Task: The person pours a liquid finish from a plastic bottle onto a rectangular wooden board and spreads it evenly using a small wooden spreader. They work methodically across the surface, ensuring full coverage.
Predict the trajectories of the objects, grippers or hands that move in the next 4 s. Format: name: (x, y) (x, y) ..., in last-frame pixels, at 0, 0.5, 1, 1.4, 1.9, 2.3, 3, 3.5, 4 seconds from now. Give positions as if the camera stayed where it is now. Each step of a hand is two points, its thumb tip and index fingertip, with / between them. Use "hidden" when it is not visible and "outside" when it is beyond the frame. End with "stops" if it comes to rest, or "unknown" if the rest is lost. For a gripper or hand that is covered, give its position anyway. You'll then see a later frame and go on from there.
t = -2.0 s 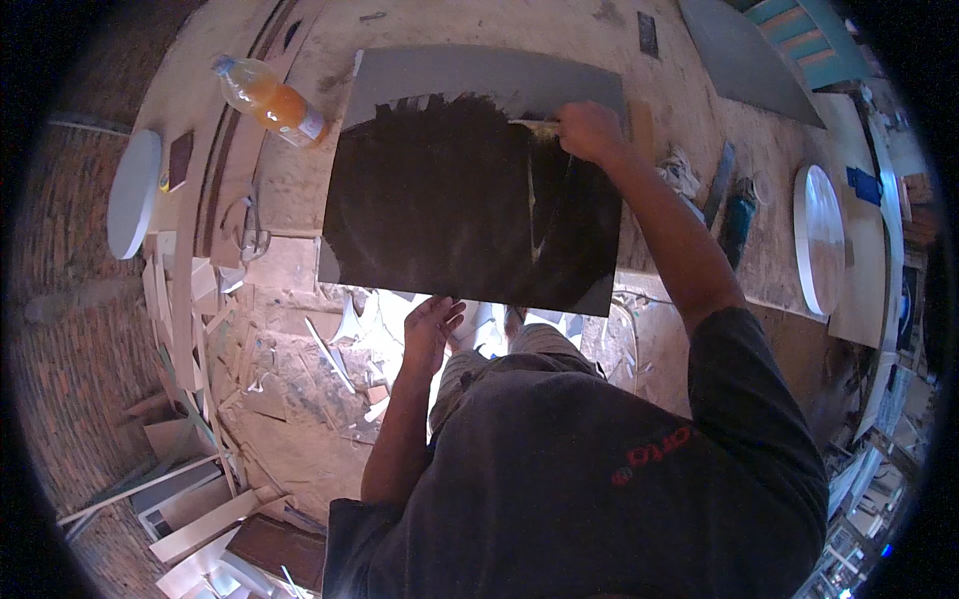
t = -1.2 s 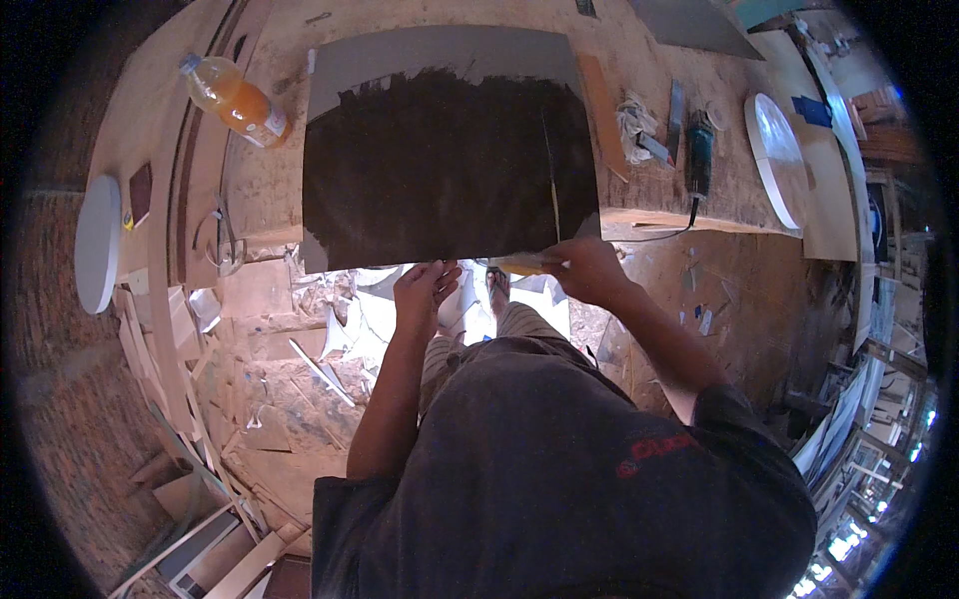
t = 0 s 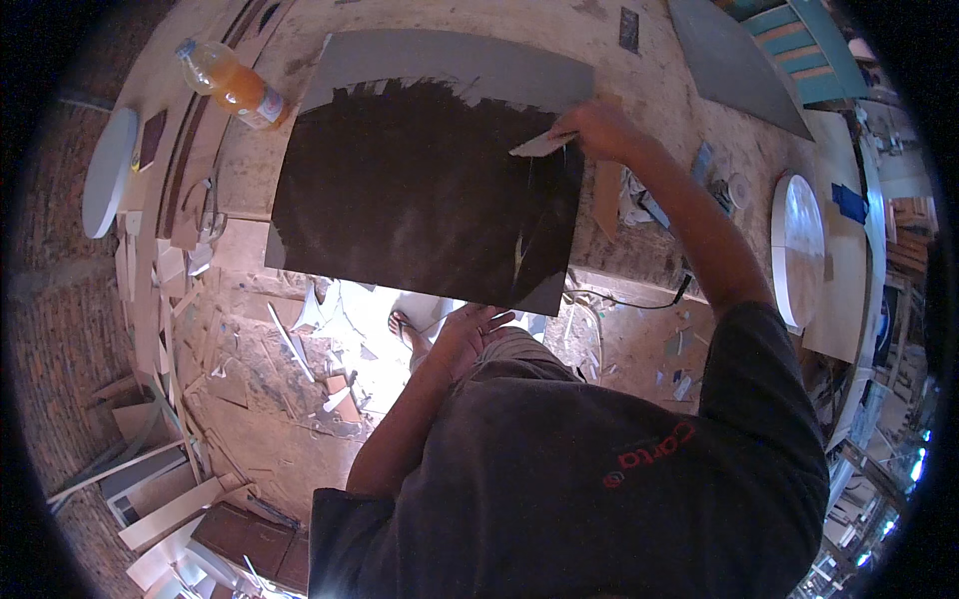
small flat wooden spreader: (542, 144) (577, 172) (604, 181) (554, 183) (538, 174) (561, 217) (576, 217) (558, 192) (529, 257)
left hand: (486, 305)/(497, 303) (488, 304)/(493, 307) (491, 307)/(493, 306) (474, 303)/(482, 300) (479, 308)/(482, 301) (475, 302)/(490, 294) (479, 303)/(480, 304) (474, 303)/(475, 306) (469, 294)/(484, 291)
right hand: (583, 136)/(553, 134) (615, 165)/(586, 160) (645, 180)/(620, 167) (590, 188)/(571, 173) (569, 186)/(555, 175) (598, 209)/(572, 205) (614, 219)/(591, 212) (587, 212)/(577, 200) (565, 258)/(551, 253)

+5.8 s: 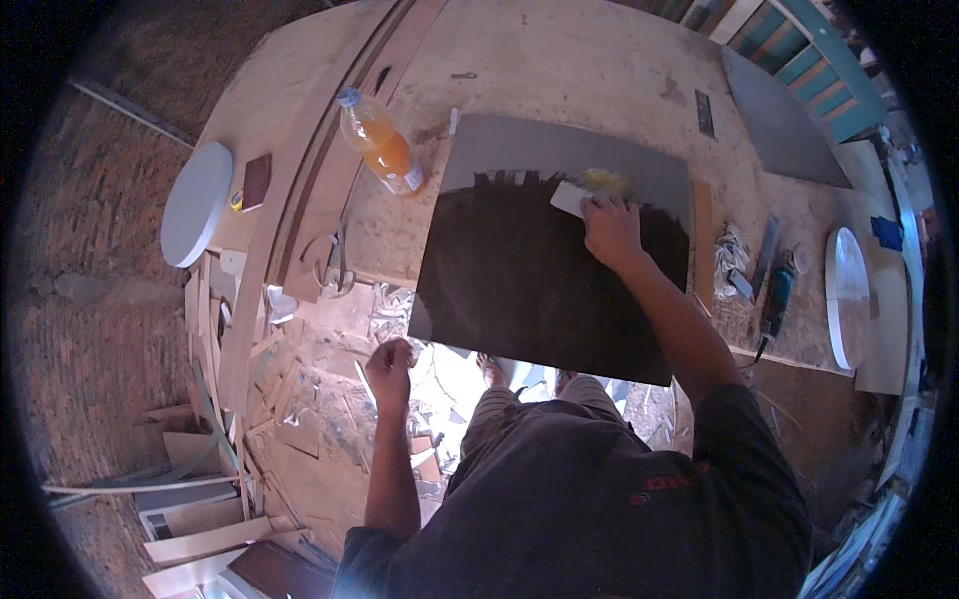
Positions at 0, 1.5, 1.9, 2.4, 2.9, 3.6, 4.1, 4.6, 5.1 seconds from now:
dark rectangular board: (553, 240) (553, 240) (553, 240) (615, 260) (620, 256) (611, 268) (584, 264) (593, 261) (590, 253)
small flat wooden spreader: (577, 201) (753, 378) (693, 421) (641, 413) (645, 409) (678, 409) (723, 313) (755, 286) (668, 383)
left hand: (410, 347)/(412, 345) (559, 444)/(559, 438) (454, 285)/(453, 284) (489, 247)/(470, 217) (490, 242)/(465, 226) (456, 298)/(449, 282) (499, 401)/(490, 395) (566, 421)/(562, 420) (433, 262)/(402, 248)
right hand: (595, 210)/(597, 201) (756, 398)/(755, 392) (705, 437)/(701, 423) (651, 427)/(645, 410) (660, 422)/(653, 411) (694, 416)/(689, 405) (744, 316)/(738, 311) (769, 301)/(764, 286) (686, 398)/(679, 383)

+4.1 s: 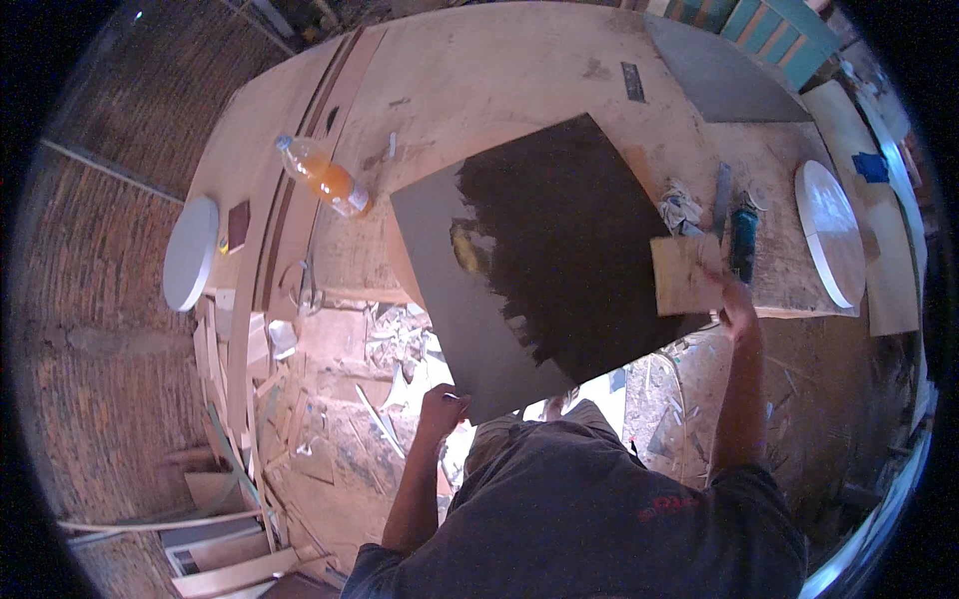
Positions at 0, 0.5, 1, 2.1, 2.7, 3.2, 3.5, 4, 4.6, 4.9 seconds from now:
dark rectangular board: (536, 255) (538, 248) (541, 243) (515, 235) (511, 233) (514, 237) (522, 236) (533, 241) stops
small flat wooden spreader: (688, 276) (712, 238) (642, 358) (628, 287) (486, 293) (521, 347) (675, 270) (627, 279) (647, 298) (634, 276)
left hand: (469, 397)/(461, 392) (537, 409)/(535, 409) (390, 273)/(364, 266) (405, 314)/(397, 310) (434, 308)/(439, 302) (440, 321)/(441, 306) (492, 381)/(496, 372) (589, 358)/(594, 357) (582, 337)/(592, 333) (574, 346)/(586, 340)
right hand: (709, 272)/(705, 271) (729, 249)/(723, 237) (663, 370)/(655, 357) (625, 293)/(637, 279) (513, 303)/(501, 292) (535, 361)/(539, 347) (670, 285)/(674, 269) (657, 280)/(637, 267) (679, 286)/(661, 283) (670, 281)/(651, 270)

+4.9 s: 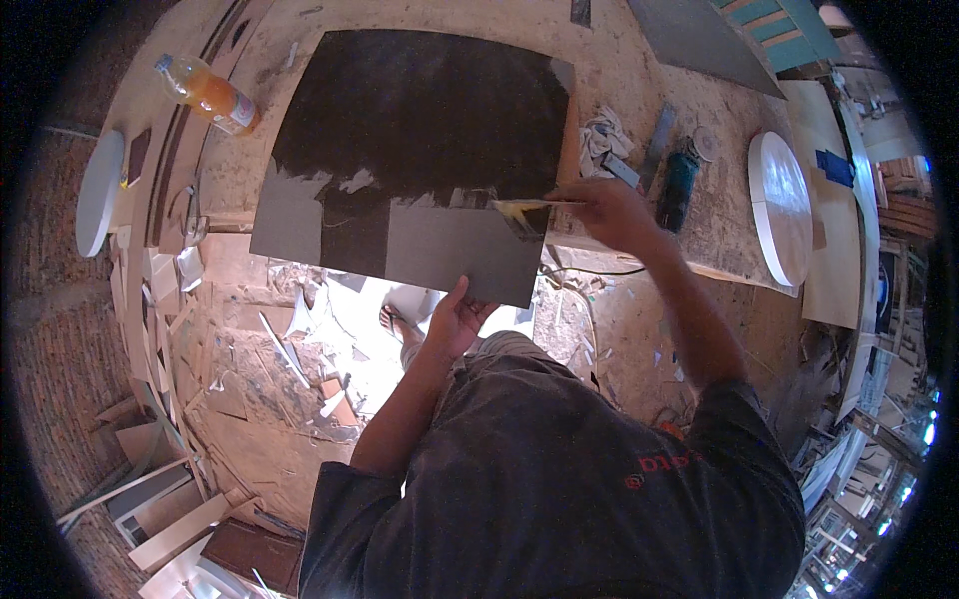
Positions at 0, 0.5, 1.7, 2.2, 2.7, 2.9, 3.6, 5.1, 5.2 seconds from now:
dark rectangular board: (420, 159) (416, 155) (409, 154) (406, 145) stops
small flat wooden spreader: (536, 204) (504, 195) (488, 207) (502, 213) (506, 282) (507, 293) (558, 229) (475, 278) (473, 283)
left hand: (462, 277)/(478, 271) (438, 262)/(483, 264) (431, 272)/(455, 274) (428, 248)/(475, 251) (412, 249)/(468, 241) (410, 249)/(467, 240) (458, 275)/(471, 259) (320, 226)/(320, 222) (318, 226)/(319, 222)
right hand: (579, 215)/(558, 199) (539, 200)/(524, 191) (523, 212)/(510, 197) (539, 228)/(519, 211) (540, 294)/(523, 281) (541, 302)/(526, 291) (566, 246)/(567, 237) (499, 289)/(489, 278) (496, 298)/(488, 286)

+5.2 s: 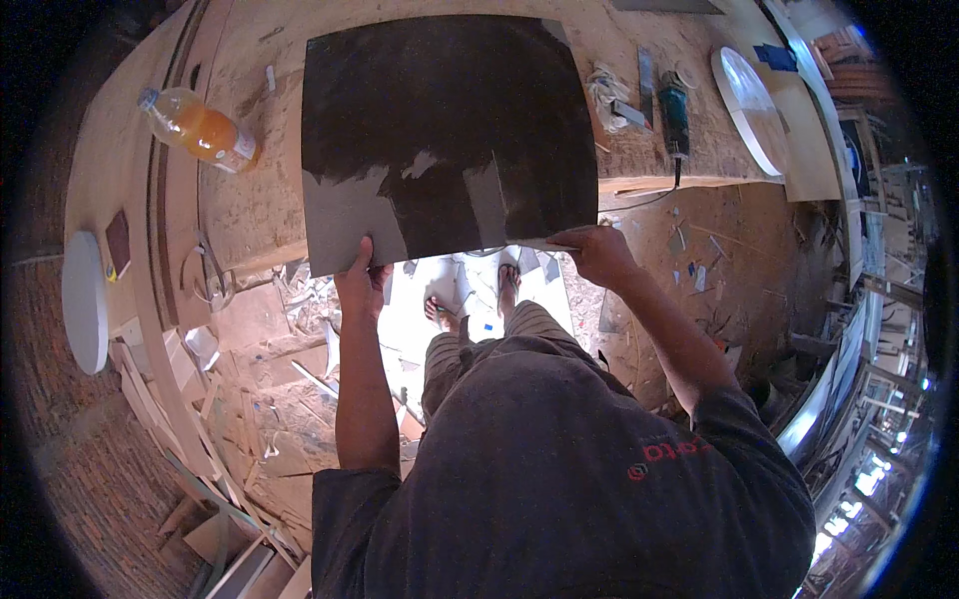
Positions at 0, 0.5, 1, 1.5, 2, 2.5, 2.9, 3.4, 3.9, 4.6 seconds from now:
dark rectangular board: (445, 132) (423, 130) stops
small flat wooden spreader: (542, 246) (526, 166) (475, 145) (484, 250) (463, 189) (553, 125) (545, 226) (517, 171) (436, 232) (422, 172)
left hand: (368, 238)/(363, 236) (359, 246)/(352, 240) (362, 247)/(353, 243) (366, 245)/(354, 240) (362, 245)/(351, 238) (357, 255)/(343, 249) (354, 259)/(342, 253) (347, 263)/(346, 255) (344, 261)/(348, 257) (331, 261)/(338, 256)
right hand: (568, 252)/(556, 244) (545, 180)/(542, 168) (508, 151)/(490, 139) (521, 257)/(505, 250) (490, 207)/(473, 189) (576, 143)/(569, 135) (578, 232)/(563, 222) (537, 196)/(532, 182) (469, 246)/(456, 238) (456, 180)/(447, 168)

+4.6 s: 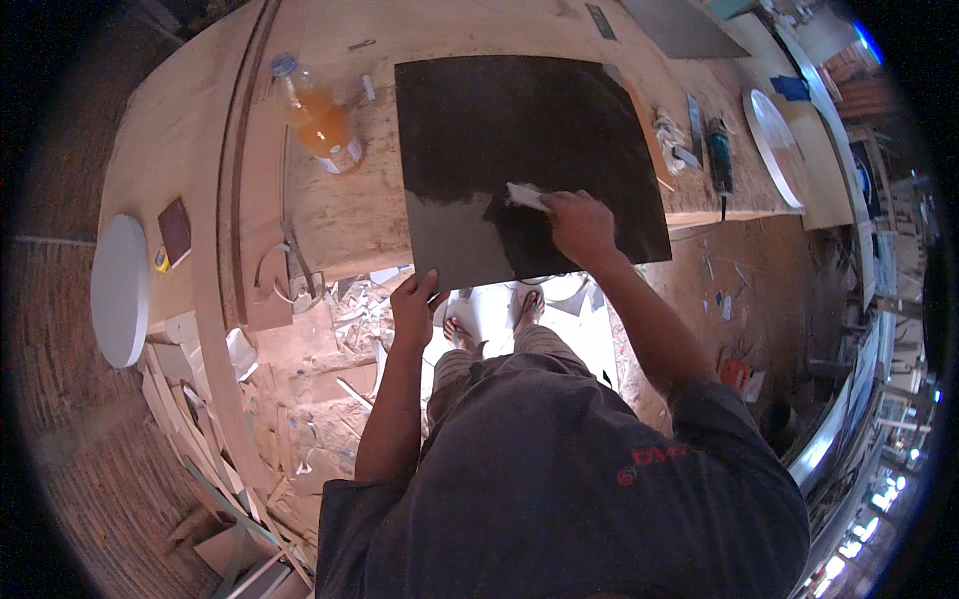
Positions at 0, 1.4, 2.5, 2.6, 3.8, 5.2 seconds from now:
dark rectangular board: (529, 165) (531, 159) (516, 164) (517, 163) (509, 155) (507, 154)
small flat wooden spreader: (529, 198) (523, 185) (451, 210) (452, 203) (410, 205) (422, 182)
left hand: (431, 274)/(435, 270) (455, 277)/(459, 278) (427, 277)/(432, 275) (428, 276)/(433, 273) (431, 276)/(438, 272) (421, 271)/(429, 264)
right hand: (561, 207)/(551, 196) (546, 194)/(542, 186) (478, 218)/(470, 209) (483, 211)/(476, 202) (417, 217)/(426, 212) (458, 188)/(445, 182)

